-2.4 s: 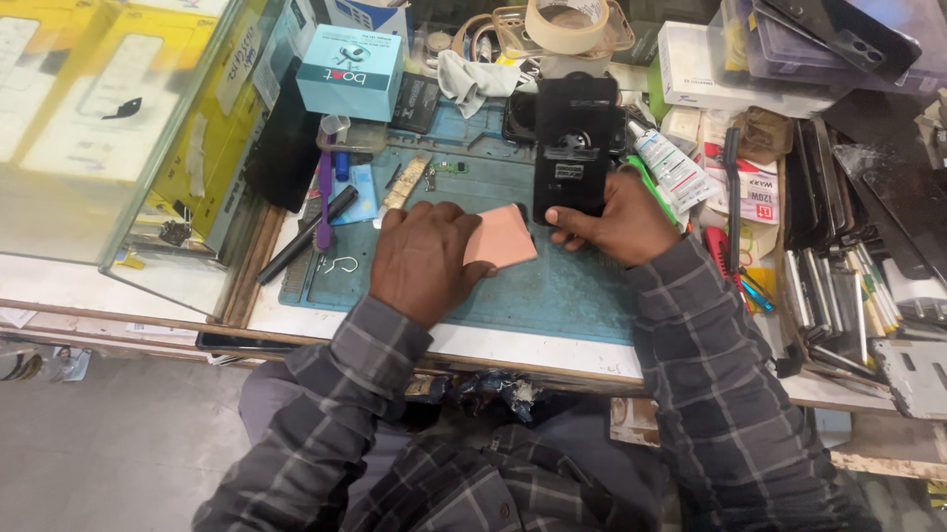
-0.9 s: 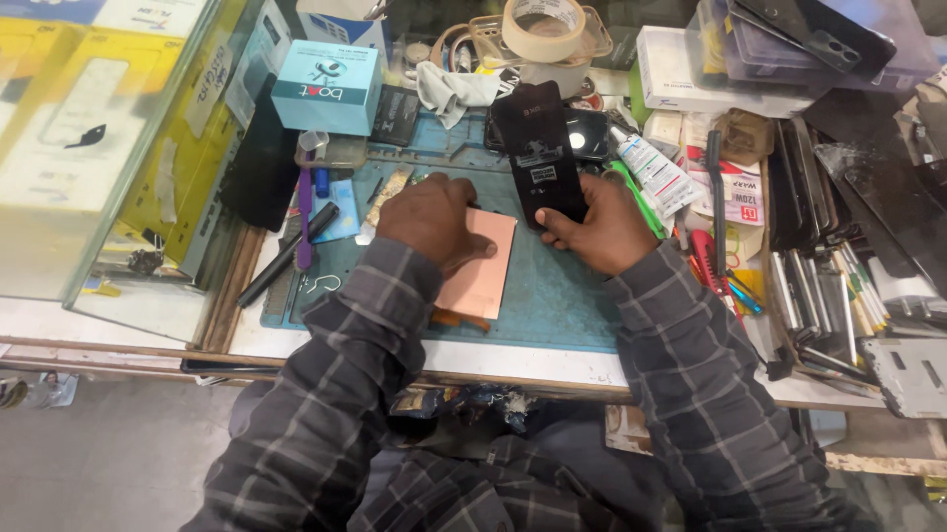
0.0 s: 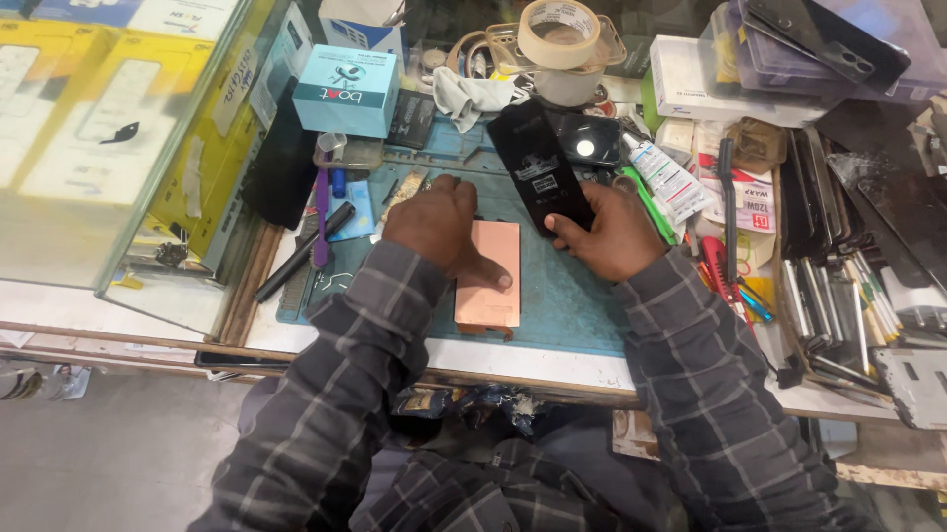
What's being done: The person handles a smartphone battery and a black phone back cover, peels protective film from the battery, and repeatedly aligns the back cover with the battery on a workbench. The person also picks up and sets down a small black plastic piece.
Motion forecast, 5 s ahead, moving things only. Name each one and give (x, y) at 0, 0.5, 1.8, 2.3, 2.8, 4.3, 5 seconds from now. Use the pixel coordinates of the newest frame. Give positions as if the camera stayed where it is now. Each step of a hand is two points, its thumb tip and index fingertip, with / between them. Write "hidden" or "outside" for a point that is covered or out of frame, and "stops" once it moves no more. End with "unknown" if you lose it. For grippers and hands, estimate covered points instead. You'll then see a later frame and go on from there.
left hand: (504, 285)/(463, 205) (504, 197)/(470, 189) (473, 328)/(460, 237) (473, 327)/(464, 238) (474, 327)/(462, 238) (467, 317)/(461, 238) (466, 316)/(461, 240)
right hand: (548, 220)/(553, 212) (556, 210)/(560, 200) (529, 218)/(533, 210) (526, 229)/(531, 232) (526, 235)/(535, 243) (521, 235)/(531, 246) (517, 240)/(532, 250)

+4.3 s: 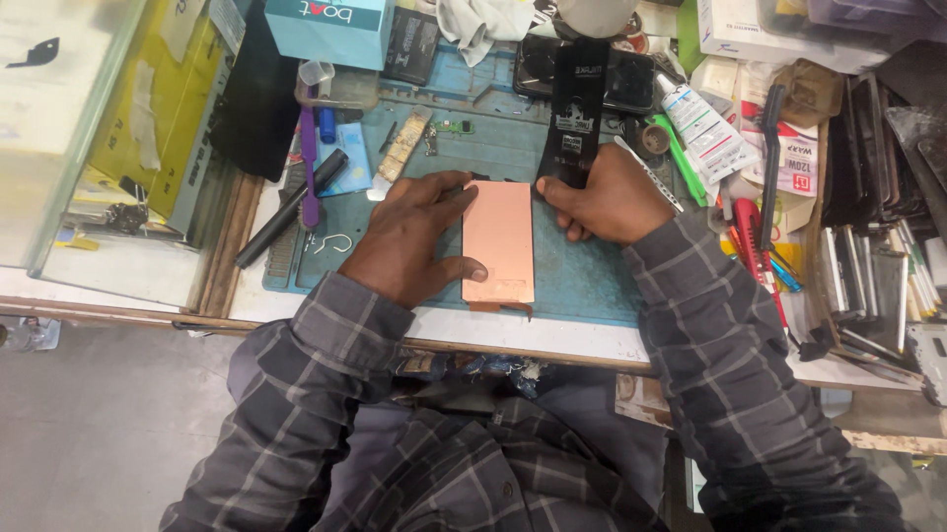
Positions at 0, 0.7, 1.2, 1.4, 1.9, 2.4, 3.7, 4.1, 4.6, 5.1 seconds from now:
black sheet with white printed logos: (573, 118) (570, 122) (574, 121) (571, 119) (588, 119) (595, 106) (549, 194) (544, 168) (541, 142) (429, 11)
black sheet with gold GLASS print on one side: (254, 103) (254, 103) (254, 103) (254, 103) (254, 103) (254, 103) (254, 103) (254, 103) (237, 85) (310, 191)
left hand: (479, 280)/(474, 189) (477, 279)/(474, 191) (475, 281)/(472, 190) (477, 280)/(472, 190) (482, 271)/(474, 189) (479, 265)/(479, 202) (495, 184)/(489, 180) (354, 166)/(300, 154) (253, 146)/(214, 114) (322, 288)/(311, 307)
right hand: (543, 187)/(553, 201) (538, 193)/(554, 206) (538, 192)/(551, 207) (534, 186)/(548, 201) (547, 185)/(558, 199) (557, 172)/(566, 180) (562, 205)/(576, 161) (570, 185)/(580, 183) (575, 166)/(571, 152) (469, 87)/(461, 34)

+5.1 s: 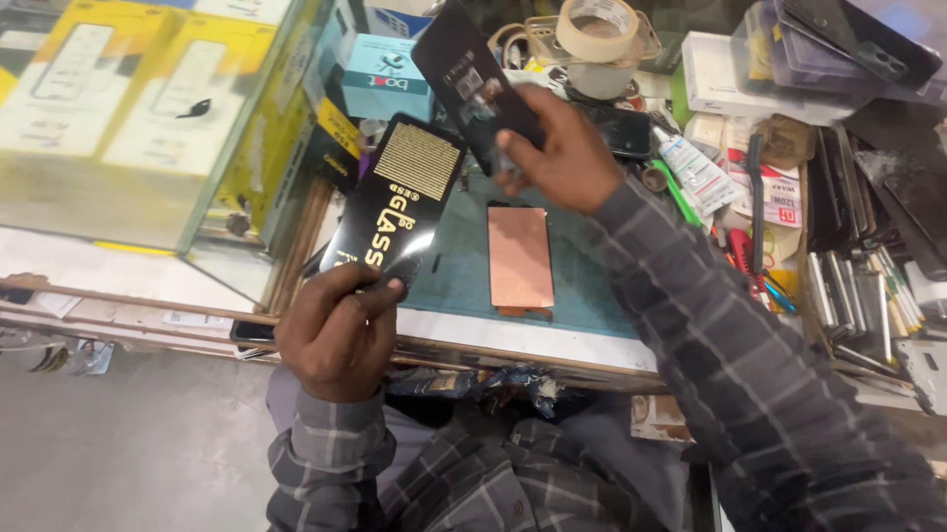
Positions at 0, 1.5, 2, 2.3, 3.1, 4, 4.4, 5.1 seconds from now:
black sheet with gold GLASS print on one side: (394, 204) (611, 165) (603, 170) (599, 168) (599, 166) (602, 157) (595, 153) (584, 152)
left hand: (395, 276)/(389, 287) (535, 296)/(507, 205) (536, 300)/(506, 205) (535, 305)/(505, 210) (536, 306)/(503, 216) (539, 300)/(504, 202) (538, 302)/(494, 175) (540, 307)/(494, 175)
right hand: (501, 140)/(496, 104) (583, 215)/(582, 207) (570, 219)/(574, 216) (563, 222)/(566, 224) (557, 220)/(565, 221) (555, 212)/(560, 213) (548, 209)/(549, 205) (548, 202)/(553, 202)

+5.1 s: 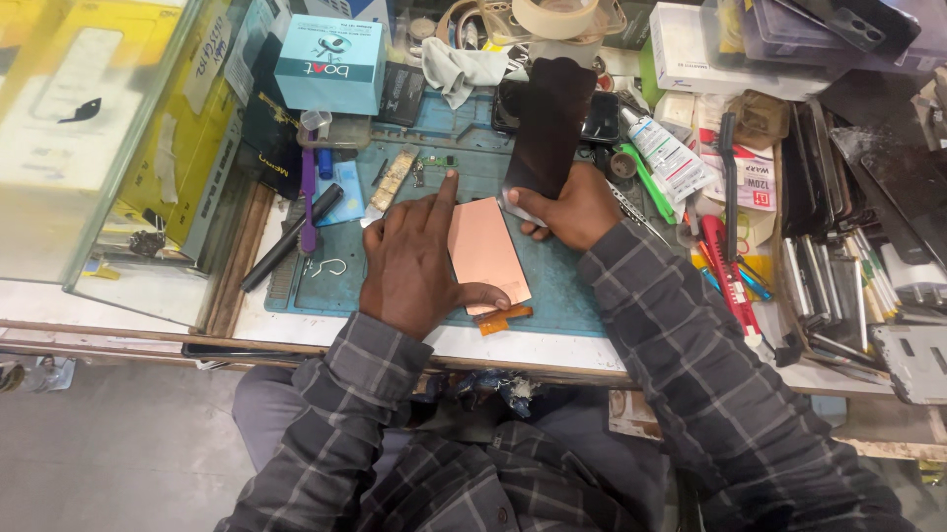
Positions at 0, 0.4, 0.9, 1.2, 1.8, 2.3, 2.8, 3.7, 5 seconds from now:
black sheet with gold GLASS print on one side: (547, 139) (543, 134) (577, 125) (619, 113) (608, 116) (610, 115) (609, 115) (607, 118) (621, 123)
left hand: (505, 314)/(445, 173) (506, 311)/(442, 169) (471, 216)/(455, 161) (480, 181)/(482, 181) (498, 192)/(497, 187) (496, 193)/(498, 188) (497, 193)/(498, 187) (502, 193)/(501, 189) (502, 197)/(500, 198)
right hand: (511, 196)/(518, 194) (502, 195)/(506, 187) (513, 180)/(514, 176) (545, 161)/(546, 154) (536, 169)/(529, 171) (538, 163)/(530, 169) (537, 164)/(529, 171) (529, 173)/(527, 176) (536, 181)/(535, 182)

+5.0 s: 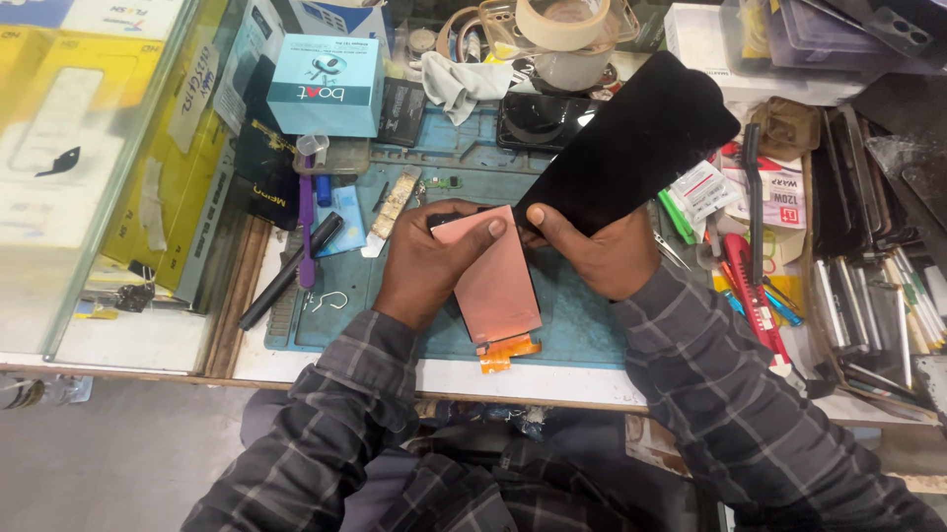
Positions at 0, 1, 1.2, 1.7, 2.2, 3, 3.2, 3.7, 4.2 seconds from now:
black sheet with gold GLASS print on one side: (627, 148) (632, 163) (630, 169) (627, 172) (611, 123) (634, 150) (631, 152) (624, 152) (651, 144)
left hand: (499, 228)/(497, 227) (510, 237)/(504, 234) (511, 239)/(507, 237) (517, 245)/(513, 242) (515, 239)/(509, 238) (510, 233)/(500, 232) (510, 232)/(500, 232) (505, 232)/(496, 233) (500, 226)/(492, 225)
right hand: (535, 211)/(535, 211) (538, 217)/(540, 215) (538, 213)/(540, 213) (542, 210)/(540, 205) (539, 211)/(541, 213) (540, 231)/(540, 225) (538, 232)/(539, 226) (537, 232)/(536, 230) (548, 213)/(540, 213)

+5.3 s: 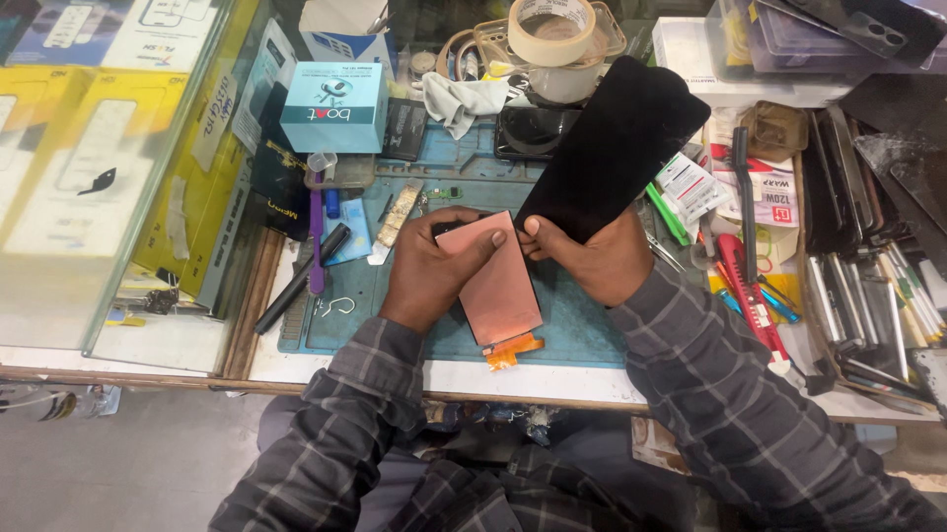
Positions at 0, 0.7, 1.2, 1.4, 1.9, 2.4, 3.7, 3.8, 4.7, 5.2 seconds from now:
black sheet with gold GLASS print on one side: (613, 154) (591, 162) (599, 161) (603, 159) (589, 171) (609, 154) (631, 141) (632, 140) (637, 151) (640, 163)
left hand: (498, 239)/(488, 228) (490, 228)/(481, 231) (492, 228)/(482, 231) (495, 232)/(483, 231) (488, 225)/(480, 233) (488, 229)/(478, 217) (487, 239)/(499, 222) (490, 240)/(500, 227) (497, 248)/(501, 244) (499, 247)/(504, 240)
right hand: (531, 223)/(530, 221) (521, 245)/(524, 243) (524, 233)/(525, 233) (524, 230)/(524, 230) (517, 242)/(519, 240) (531, 224)/(530, 222) (537, 213)/(533, 213) (538, 212)/(534, 214) (540, 223)/(539, 222) (536, 225)/(536, 222)

